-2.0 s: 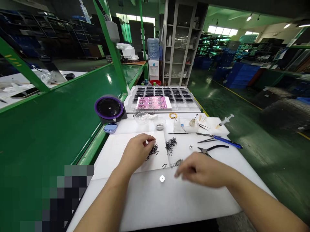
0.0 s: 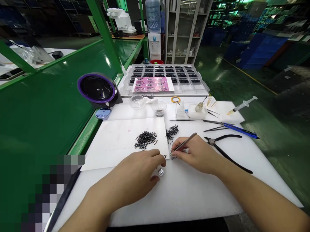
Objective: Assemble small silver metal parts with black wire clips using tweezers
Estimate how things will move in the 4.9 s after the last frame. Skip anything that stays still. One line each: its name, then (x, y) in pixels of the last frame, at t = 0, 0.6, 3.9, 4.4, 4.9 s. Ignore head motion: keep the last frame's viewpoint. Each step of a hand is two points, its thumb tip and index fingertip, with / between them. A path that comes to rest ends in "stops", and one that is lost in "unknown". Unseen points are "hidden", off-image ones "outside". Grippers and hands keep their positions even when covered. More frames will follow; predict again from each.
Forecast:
left hand: (153, 176)/(164, 171) (155, 174)/(165, 176) (24, 231)/(39, 209) outside/(41, 209) outside/(24, 221)

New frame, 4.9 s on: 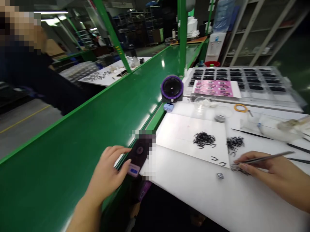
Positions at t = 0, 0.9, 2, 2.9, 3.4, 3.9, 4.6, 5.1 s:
silver tweezers: hidden (254, 154) (253, 154) (255, 155) (258, 168) (255, 167) (256, 169) (259, 174)
small square silver metal part: (220, 176) (215, 171) (216, 170) (215, 167) (217, 167) stops
left hand: (132, 161)/(132, 153) (216, 172)/(218, 170) (215, 172)/(219, 169) (214, 169)/(217, 166) (216, 170)/(221, 167) (216, 170)/(221, 167) (217, 170)/(222, 167) (219, 170)/(226, 167)

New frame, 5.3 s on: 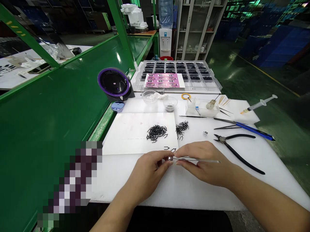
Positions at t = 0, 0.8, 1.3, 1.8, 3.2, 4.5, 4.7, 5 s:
silver tweezers: (196, 160) (197, 169) (199, 135) (196, 140) (197, 152) (197, 150) (203, 142) (199, 136)
small square silver metal part: (170, 159) (165, 161) (162, 162) (167, 160) (168, 158) (167, 160) (167, 161) (164, 167)
left hand: (170, 161)/(177, 155) (166, 159)/(174, 159) (160, 164)/(167, 163) (167, 162)/(168, 157) (168, 161)/(175, 155) (165, 160)/(175, 156) (166, 164)/(172, 154) (164, 168)/(170, 161)
right hand: (179, 162)/(176, 160) (175, 166)/(173, 164) (188, 142)/(187, 142) (185, 147)/(184, 147) (179, 159)/(176, 157) (179, 160)/(176, 155) (185, 148)/(183, 145) (187, 142)/(187, 142)

